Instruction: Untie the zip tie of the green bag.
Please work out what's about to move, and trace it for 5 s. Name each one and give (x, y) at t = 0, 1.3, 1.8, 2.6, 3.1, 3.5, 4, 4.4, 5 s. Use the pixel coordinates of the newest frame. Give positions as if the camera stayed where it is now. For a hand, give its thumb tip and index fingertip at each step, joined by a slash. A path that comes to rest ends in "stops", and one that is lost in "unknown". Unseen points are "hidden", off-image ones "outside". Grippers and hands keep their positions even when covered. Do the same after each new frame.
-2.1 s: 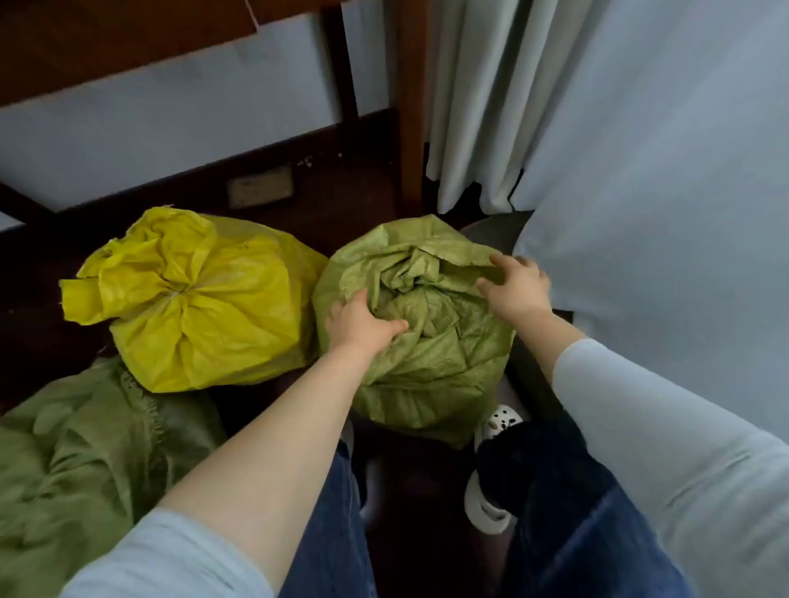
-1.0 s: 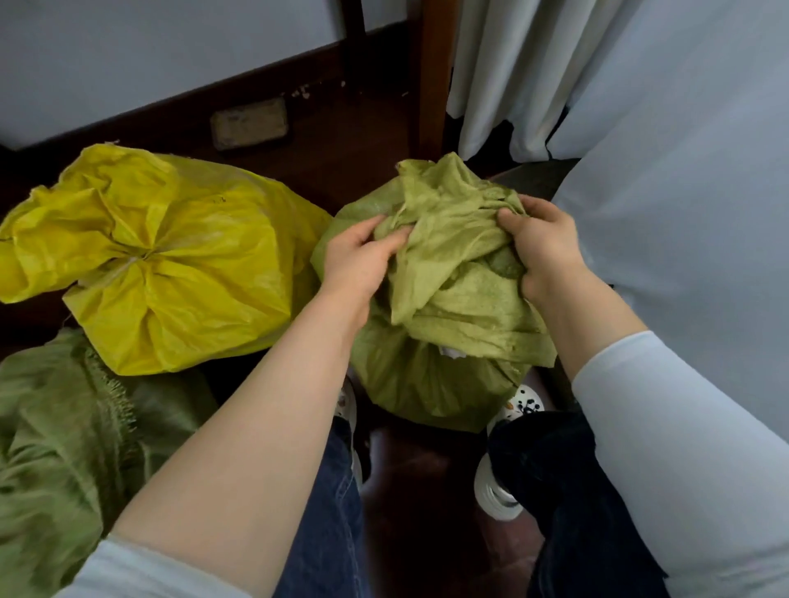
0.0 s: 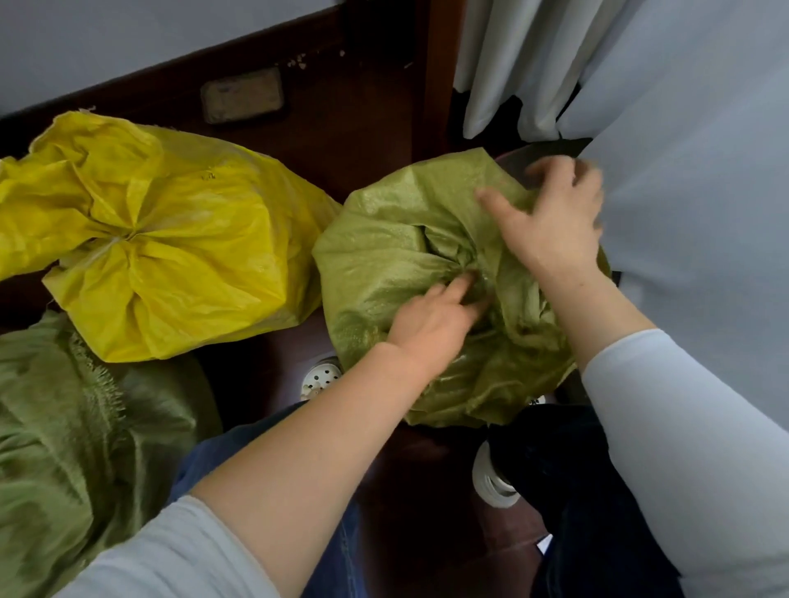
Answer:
light green woven sack: (450, 286) (428, 280) (419, 277) (407, 268) (406, 257) (401, 254) (408, 274) (406, 260) (409, 264)
white zip tie: hidden hidden (397, 247) (407, 243) (414, 240) (413, 228) (408, 244) (418, 226) (421, 228)
left hand: (463, 317)/(492, 286) (483, 253)/(443, 197) (334, 255)/(291, 197) (428, 275)/(428, 271) (331, 180)/(286, 143) (387, 184)/(404, 182) (379, 221)/(379, 215) (401, 201)/(410, 196) (423, 237)/(394, 195)
right hand: (484, 185)/(536, 164) (459, 245)/(470, 232) (456, 257)/(440, 228) (433, 221)/(420, 222) (422, 226)/(420, 237) (422, 213)/(421, 224) (412, 223)/(406, 235) (422, 205)/(422, 214) (426, 207)/(422, 216)

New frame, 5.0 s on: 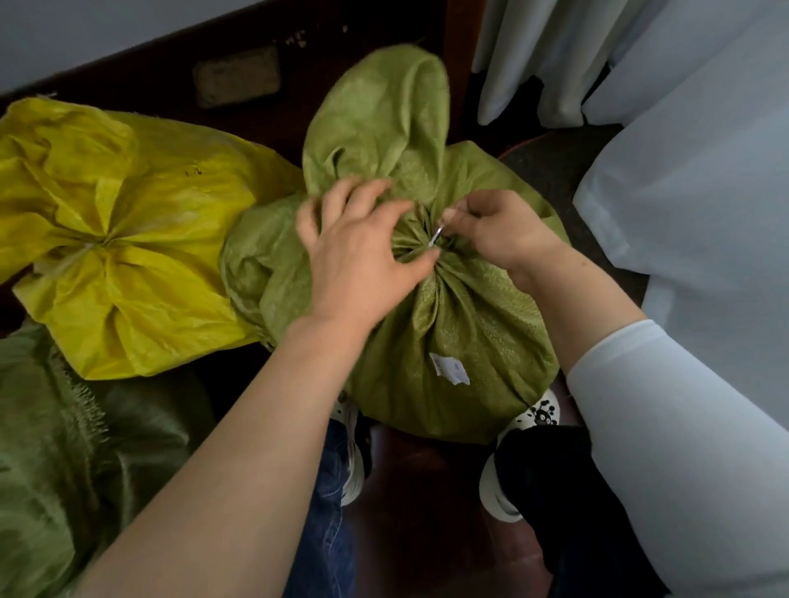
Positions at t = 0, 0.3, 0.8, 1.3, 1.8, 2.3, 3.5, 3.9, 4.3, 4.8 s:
white zip tie: (435, 235) (435, 231) (428, 232) (420, 242) (424, 259) (428, 256) (424, 256) (429, 258) (433, 258) (432, 235)
left hand: (439, 248)/(405, 197) (425, 247)/(416, 238) (425, 239)/(415, 228) (421, 246)/(407, 242) (410, 261)/(411, 250) (418, 256)/(416, 248) (426, 267)/(414, 260) (423, 261)/(416, 254) (423, 260)/(416, 254) (425, 238)/(424, 225)
right hand: (441, 210)/(436, 221) (441, 201)/(440, 216) (432, 207)/(435, 222) (429, 235)/(417, 232) (424, 258)/(438, 243) (428, 260)/(433, 249) (425, 258)/(446, 259) (438, 260)/(432, 249) (443, 244)/(446, 241) (440, 244)/(433, 241)

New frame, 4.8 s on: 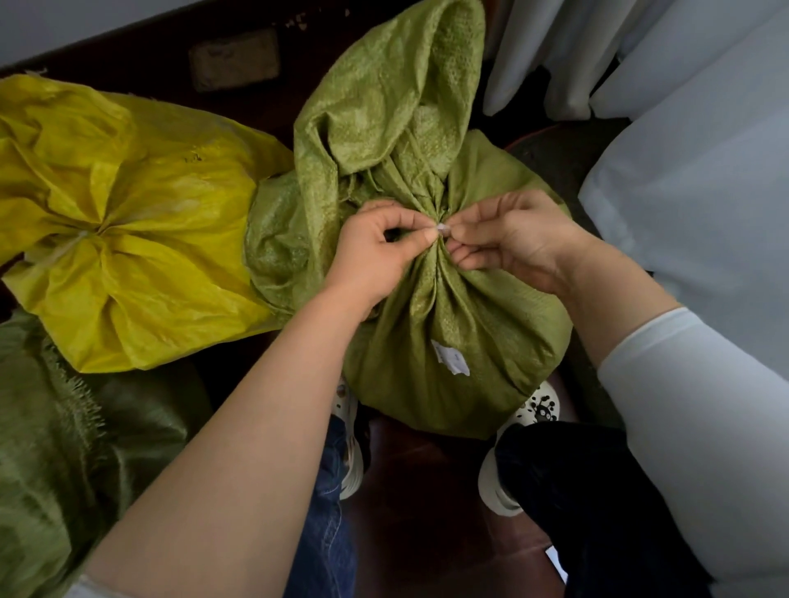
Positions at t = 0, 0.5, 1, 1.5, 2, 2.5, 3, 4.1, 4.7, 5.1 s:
white zip tie: (443, 228) (439, 236) (434, 240) (432, 236) (439, 230) (438, 225) (441, 230) (428, 225) (431, 216) (436, 210)
left hand: (435, 231)/(434, 218) (444, 236)/(434, 225) (430, 246)/(424, 236) (419, 246)/(421, 236) (429, 236)/(422, 227) (430, 232)/(430, 225) (434, 238)/(433, 216) (430, 229)/(425, 221) (429, 220)/(424, 215) (432, 211)/(427, 211)
right hand: (450, 238)/(443, 235) (452, 228)/(440, 233) (435, 239)/(427, 230) (425, 237)/(434, 224) (435, 236)/(431, 223) (432, 232)/(443, 230) (469, 225)/(444, 213) (432, 222)/(432, 226) (436, 210)/(434, 214) (438, 202)/(436, 210)

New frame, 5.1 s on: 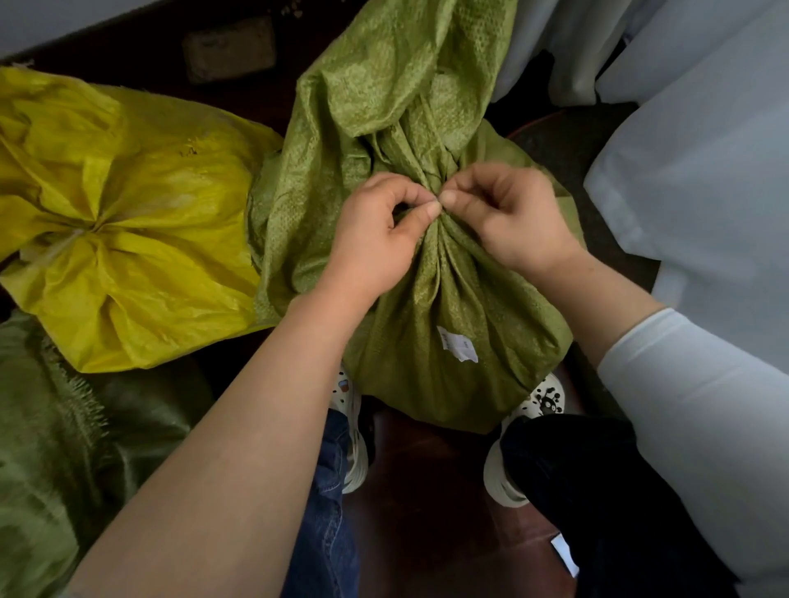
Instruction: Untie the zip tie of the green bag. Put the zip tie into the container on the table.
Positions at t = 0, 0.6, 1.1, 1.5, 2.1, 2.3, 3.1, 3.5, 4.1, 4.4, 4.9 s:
light green woven sack: (432, 249) (432, 249) (439, 238) (458, 247) hidden hidden hidden hidden hidden hidden hidden
white zip tie: (439, 201) (440, 202) (484, 170) (620, 59) hidden hidden hidden hidden hidden hidden hidden
left hand: (435, 202)/(430, 201) (434, 207)/(429, 208) (439, 214)/(423, 181) (473, 199)/(427, 135) unknown
right hand: (442, 192)/(439, 200) (447, 196)/(445, 195) (500, 147)/(496, 152) outside unknown

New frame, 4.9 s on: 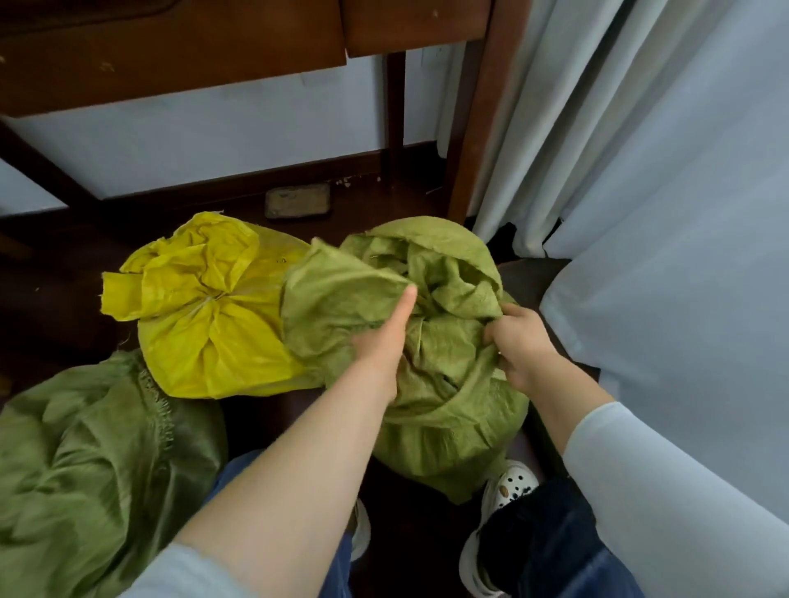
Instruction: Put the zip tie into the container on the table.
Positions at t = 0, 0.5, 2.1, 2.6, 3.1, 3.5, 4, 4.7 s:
light green woven sack: (425, 358) hidden (473, 354) (473, 357) (467, 368) (505, 347) (455, 355) (506, 338)
left hand: (420, 280)/(380, 330) (439, 281)/(376, 221) (349, 254)/(347, 241) (338, 211)/(347, 207) (448, 303)/(336, 310) (395, 340)/(381, 332) (299, 307)/(272, 334) (444, 264)/(426, 292)
right hand: (492, 343)/(468, 313) (497, 229)/(492, 251) (546, 350)/(579, 289) (519, 243)/(473, 214) (494, 237)/(502, 250) (540, 208)/(544, 227) (572, 212)/(578, 234) (531, 224)/(533, 254)

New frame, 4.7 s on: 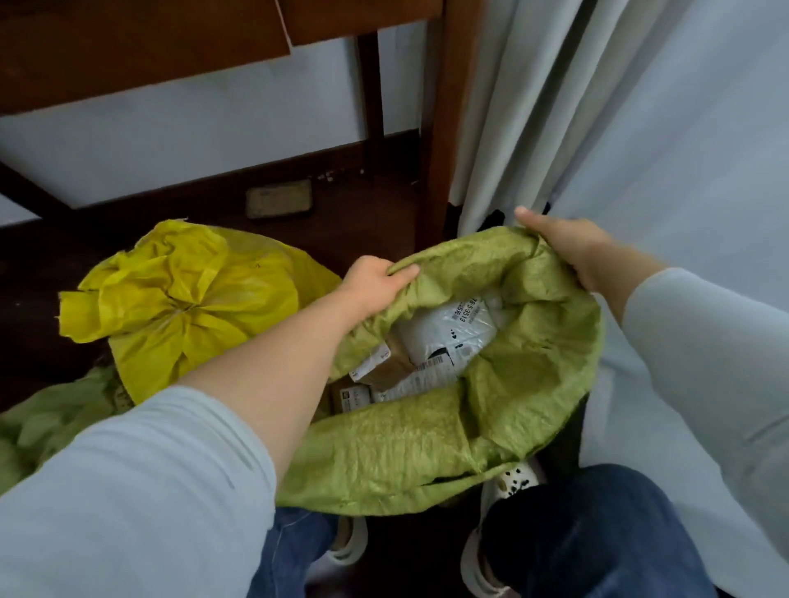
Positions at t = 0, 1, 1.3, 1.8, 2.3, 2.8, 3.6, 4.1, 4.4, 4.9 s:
light green woven sack: (444, 376) (395, 380) (391, 383) (388, 399) (398, 376) (403, 385) (392, 374) (390, 366) (393, 362) (428, 345)
left hand: (419, 264)/(402, 295) (317, 223)/(321, 263) (362, 324)/(305, 309) (347, 396)/(341, 452) (291, 442)/(317, 410) (318, 444)/(353, 412) (282, 390)/(290, 394) (238, 350)/(269, 364) (266, 338)/(300, 344) (278, 289)/(313, 290)
right hand: (509, 216)/(514, 248) (478, 295)/(521, 299) (458, 339)/(532, 344) (502, 353)/(486, 351) (546, 361)/(503, 345) (410, 361)/(436, 381) (468, 387)/(431, 403) (426, 333)/(466, 259) (482, 327)/(475, 277) (552, 282)/(540, 281)

